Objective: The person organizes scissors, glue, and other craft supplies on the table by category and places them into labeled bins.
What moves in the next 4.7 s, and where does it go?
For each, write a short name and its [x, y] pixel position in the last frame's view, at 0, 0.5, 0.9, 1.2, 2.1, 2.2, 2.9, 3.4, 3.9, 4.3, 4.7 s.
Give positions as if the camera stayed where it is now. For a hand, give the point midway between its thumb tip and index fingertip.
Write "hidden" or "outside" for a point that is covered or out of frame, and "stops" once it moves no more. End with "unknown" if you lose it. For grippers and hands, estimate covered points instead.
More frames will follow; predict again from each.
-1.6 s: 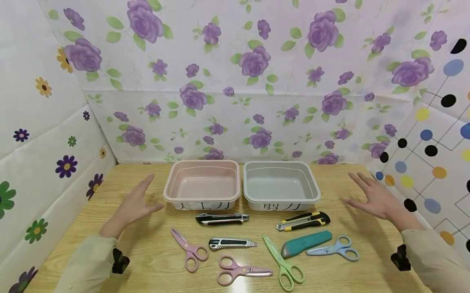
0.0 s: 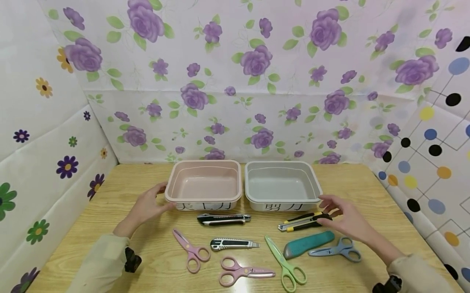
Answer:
green scissors: [285, 265] [285, 265] [285, 265] [285, 265] [285, 265] [285, 265] [285, 264] [286, 263] [288, 262] [287, 260] [285, 249]
right hand: [313, 206] [298, 228] [290, 244] [286, 256] [284, 272] [283, 273] [282, 274] [286, 271] [287, 269] [286, 265] [287, 256]

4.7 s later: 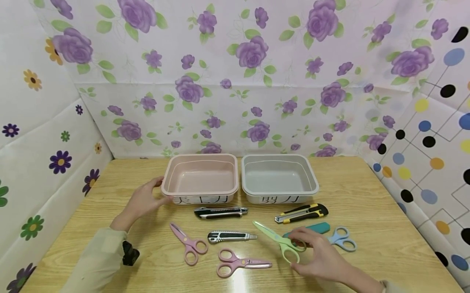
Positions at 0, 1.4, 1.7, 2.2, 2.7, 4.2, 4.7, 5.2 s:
green scissors: [281, 241] [257, 200] [253, 191] [251, 181] [246, 176] [227, 174] [221, 172] [218, 172]
right hand: [283, 248] [263, 206] [258, 198] [255, 188] [250, 182] [231, 178] [225, 176] [221, 175]

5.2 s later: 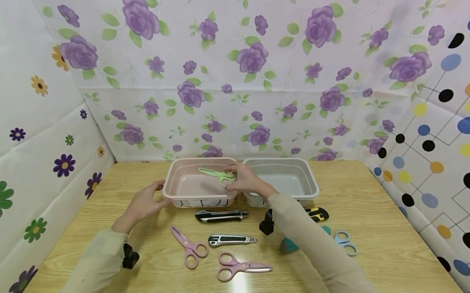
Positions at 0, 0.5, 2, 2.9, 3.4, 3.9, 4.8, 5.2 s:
green scissors: [219, 175] [215, 177] [213, 189] stops
right hand: [221, 178] [217, 178] [213, 175] [224, 177] [240, 182] [252, 193] [283, 204] [310, 205]

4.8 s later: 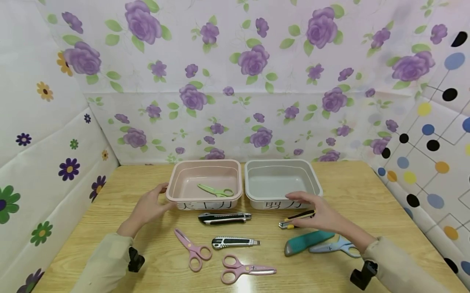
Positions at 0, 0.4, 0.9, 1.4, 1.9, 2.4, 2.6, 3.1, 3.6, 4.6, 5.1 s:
right hand: [286, 206] [313, 207] [334, 213] [341, 221] [340, 231] [337, 238] [337, 240] [338, 242] [340, 243] [341, 245] [336, 237]

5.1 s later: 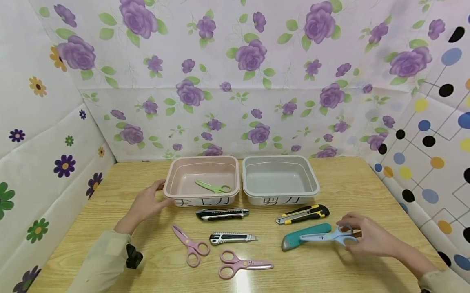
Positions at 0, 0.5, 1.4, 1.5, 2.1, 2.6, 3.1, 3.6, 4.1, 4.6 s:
light blue scissors: [330, 237] [317, 226] [290, 198] [288, 196] [274, 185] [259, 180] [282, 238] stops
right hand: [333, 232] [319, 222] [294, 195] [292, 193] [278, 182] [263, 176] [260, 172] [267, 183] [274, 206] [278, 215]

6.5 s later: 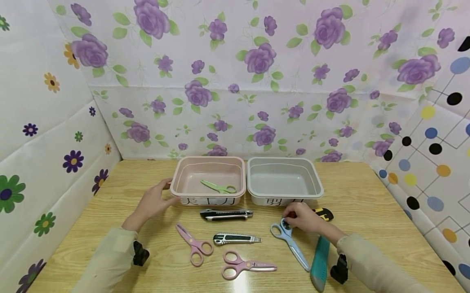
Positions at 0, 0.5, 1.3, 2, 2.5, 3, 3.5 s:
light blue scissors: [289, 241] [289, 239] [286, 233] [282, 223] [274, 216] [265, 203] [259, 192]
right hand: [279, 216] [279, 214] [279, 210] [276, 200] [269, 192] [261, 182] [256, 170]

